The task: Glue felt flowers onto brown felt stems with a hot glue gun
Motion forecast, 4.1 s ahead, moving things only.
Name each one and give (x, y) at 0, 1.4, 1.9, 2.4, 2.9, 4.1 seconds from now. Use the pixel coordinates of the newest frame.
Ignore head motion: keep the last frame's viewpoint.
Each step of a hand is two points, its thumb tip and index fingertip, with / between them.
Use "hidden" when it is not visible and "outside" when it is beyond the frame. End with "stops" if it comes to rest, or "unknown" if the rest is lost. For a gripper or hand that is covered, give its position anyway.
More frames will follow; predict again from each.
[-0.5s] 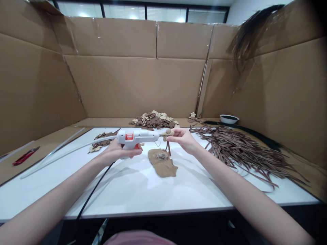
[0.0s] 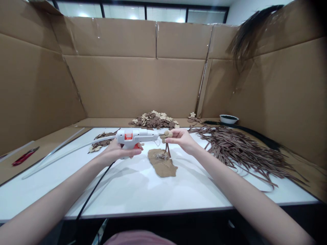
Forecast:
white hot glue gun: (133, 137) (133, 153) (129, 155) (125, 155) (136, 153) (134, 157)
left hand: (142, 151)/(140, 149) (134, 166)/(132, 163) (131, 168)/(129, 165) (128, 167)/(125, 165) (139, 166)/(136, 164) (148, 146)/(144, 144)
right hand: (166, 142)/(167, 139) (173, 141)/(174, 139) (171, 141)/(174, 139) (171, 141)/(174, 140) (171, 142)/(174, 140) (170, 144)/(169, 140)

